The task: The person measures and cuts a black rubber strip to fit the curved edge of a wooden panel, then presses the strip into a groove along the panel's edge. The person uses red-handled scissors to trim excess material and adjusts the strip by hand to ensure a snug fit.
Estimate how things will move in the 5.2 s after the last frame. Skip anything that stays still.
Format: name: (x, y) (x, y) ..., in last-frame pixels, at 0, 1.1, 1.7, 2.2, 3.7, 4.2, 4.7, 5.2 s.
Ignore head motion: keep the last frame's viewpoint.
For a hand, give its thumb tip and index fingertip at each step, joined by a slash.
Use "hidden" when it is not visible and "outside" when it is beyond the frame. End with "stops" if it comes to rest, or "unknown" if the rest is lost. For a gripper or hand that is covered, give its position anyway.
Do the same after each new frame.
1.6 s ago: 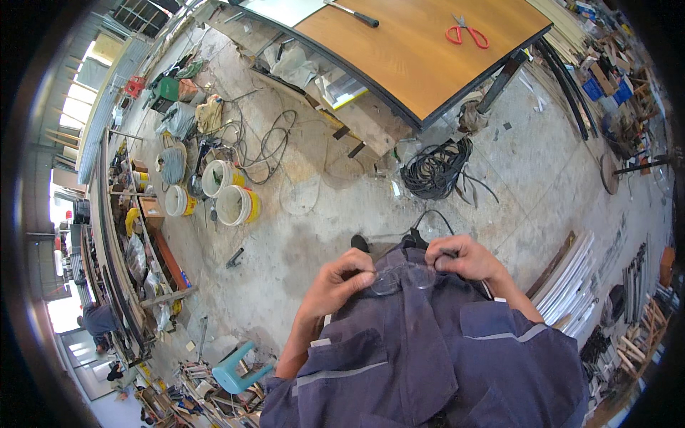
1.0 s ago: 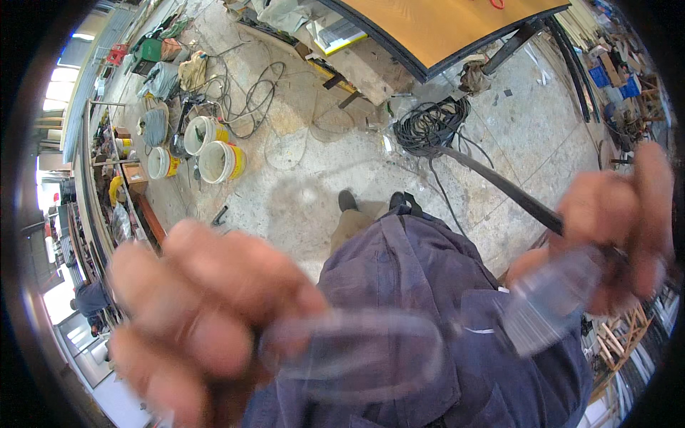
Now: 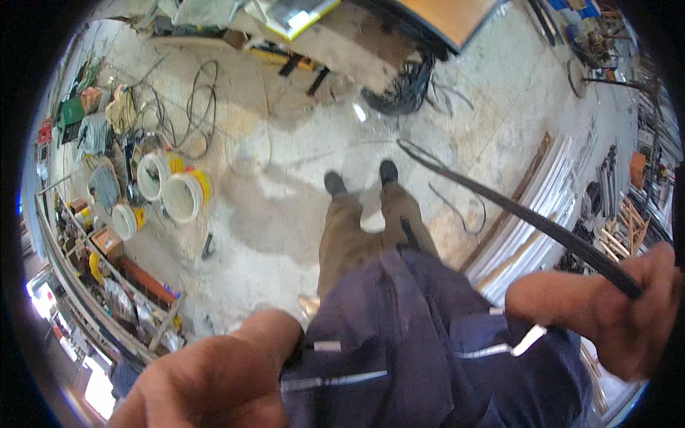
black rubber strip: (541, 223) (473, 82) (459, 77) (458, 78) (462, 84) (463, 82) (465, 80) (458, 78)

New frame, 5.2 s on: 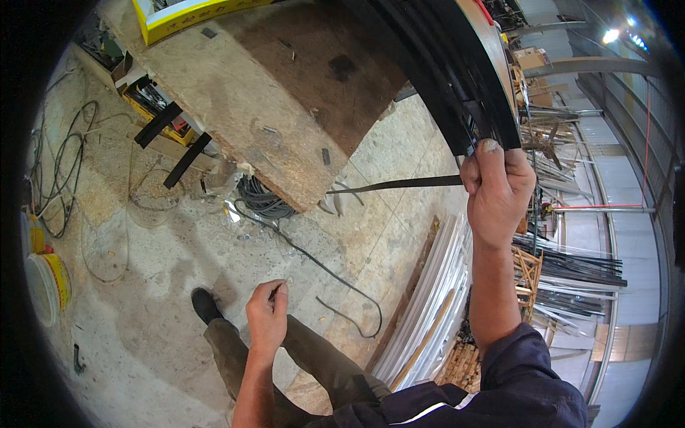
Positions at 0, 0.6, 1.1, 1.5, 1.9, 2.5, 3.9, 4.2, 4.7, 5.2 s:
black rubber strip: (437, 181) (442, 191) (433, 177) (467, 150) (466, 150) (464, 154) (473, 149) (442, 189) (436, 184) (430, 178)
left hand: (283, 289)/(281, 284) (279, 295)/(278, 290) (349, 294)/(351, 280) (432, 160)/(456, 96) (428, 162)/(452, 92) (439, 175)/(448, 92) (450, 184)/(441, 87) (418, 76)/(407, 19) (382, 20)/(380, 3) (384, 20)/outside
right hand: (483, 136)/(483, 164) (483, 140)/(478, 161) (483, 136)/(470, 145) (475, 151)/(459, 145) (464, 161)/(456, 155) (459, 175)/(454, 173) (470, 160)/(462, 162) (467, 161)/(460, 163) (462, 159)/(461, 158) (464, 155)/(469, 159)

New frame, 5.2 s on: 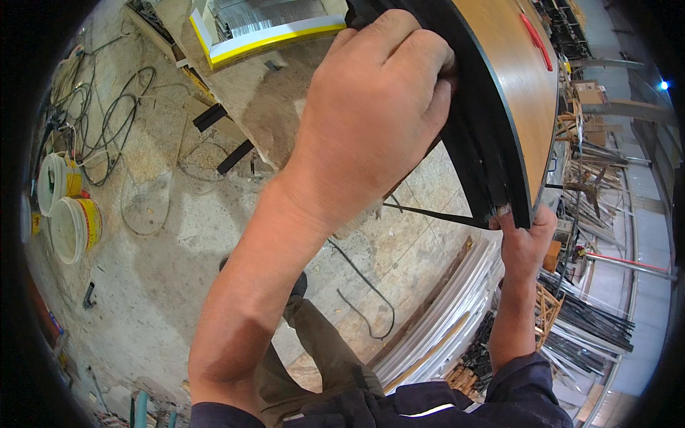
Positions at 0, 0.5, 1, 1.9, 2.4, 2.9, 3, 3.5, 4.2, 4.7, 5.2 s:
left hand: (436, 84)/(440, 65) (442, 88)/(444, 71) (383, 4)/outside (442, 87)/(439, 67) (439, 83)/(440, 63) (441, 83)/(446, 68) (445, 83)/(449, 69) (433, 71)/(433, 55) (436, 82)/(445, 62) (428, 82)/(433, 63) (401, 42)/(392, 22)
right hand: (493, 206)/(497, 210) (500, 198)/(499, 205) (498, 193)/(494, 196) (487, 208)/(488, 200) (491, 206)/(492, 202) (496, 209)/(494, 206) (497, 205)/(496, 202) (496, 207)/(495, 203) (496, 202)/(499, 199) (491, 216)/(497, 206) (489, 211)/(492, 195)

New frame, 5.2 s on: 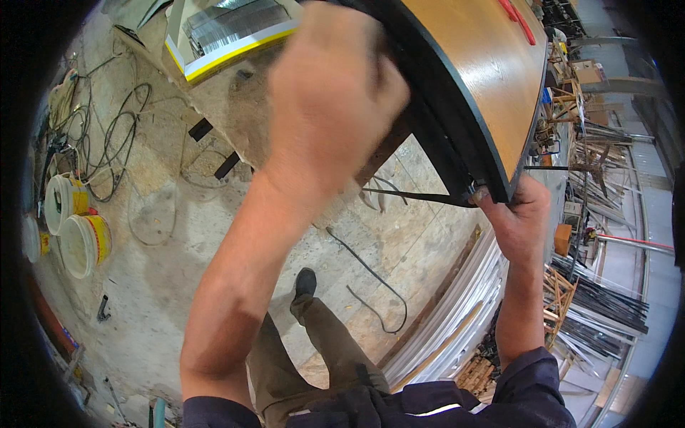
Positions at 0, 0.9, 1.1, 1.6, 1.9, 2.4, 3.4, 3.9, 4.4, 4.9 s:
black rubber strip: (439, 198) (450, 207) (455, 202) (445, 170) (440, 168) (425, 179) (398, 175) stops
red-handled scissors: (515, 15) (515, 15) (515, 15) (515, 15) (513, 13) (499, 14) (460, 219) (463, 214) (462, 211) (451, 194)
left hand: (354, 34)/(341, 18) (435, 123)/(392, 108) (444, 131)/(403, 123) (432, 133)/(392, 131) (420, 133)/(387, 131) (432, 132)/(387, 134) (450, 202)/(438, 194) (449, 193)/(444, 191) (452, 189)/(440, 187) (443, 179)/(430, 170)
right hand: (477, 194)/(478, 176) (483, 200)/(480, 193) (481, 198)/(479, 195) (539, 135)/(530, 131) (511, 6)/(521, 18) (495, 5)/(508, 20) (498, 250)/(434, 239) (489, 243)/(440, 245) (486, 243)/(432, 228) (460, 239)/(436, 196)

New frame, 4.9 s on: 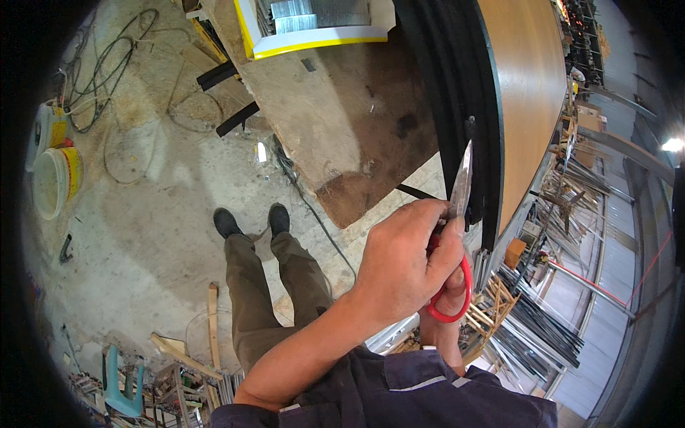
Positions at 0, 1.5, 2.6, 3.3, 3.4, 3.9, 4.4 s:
black rubber strip: (415, 193) (437, 219) (415, 222) (422, 210) (420, 210) (414, 209) (394, 204)
red-handled scissors: (455, 230) (405, 259) (445, 242) (456, 230) (456, 231) (455, 235) (449, 222)
left hand: (457, 225)/(446, 208) (407, 319)/(390, 233) (457, 286)/(432, 210) (468, 271)/(440, 200) (469, 270)/(442, 200) (462, 276)/(436, 202) (461, 262)/(433, 189)
right hand: (452, 265)/(437, 219) (464, 220)/(458, 217) (471, 217)/(472, 223) (475, 226)/(476, 220) (473, 226)/(475, 215) (463, 224)/(468, 211) (464, 223)/(466, 211)

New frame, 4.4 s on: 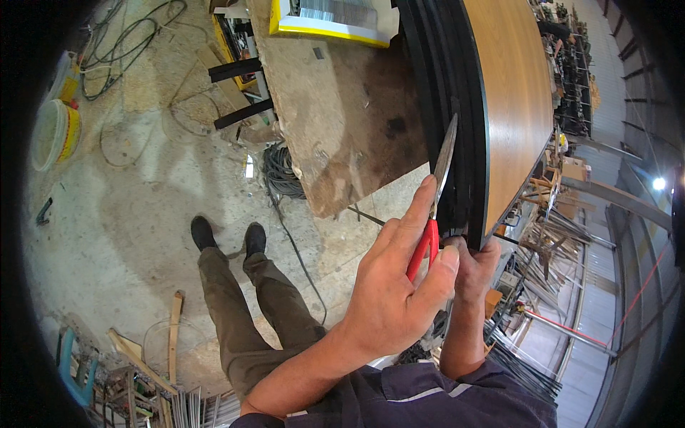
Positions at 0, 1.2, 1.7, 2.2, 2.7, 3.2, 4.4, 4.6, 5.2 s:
black rubber strip: (375, 219) (427, 267) (418, 277) (400, 304) (403, 269) (406, 265) hidden hidden hidden
red-handled scissors: (433, 211) hidden outside hidden hidden hidden hidden hidden hidden
left hand: (445, 259)/(417, 187) (451, 87)/(439, 94) outside unknown
right hand: (445, 240)/(448, 228) (417, 339)/(418, 333) (426, 329)/(425, 324) (418, 323)/(418, 313) (427, 291)/(433, 282) (431, 286)/(439, 273) unknown

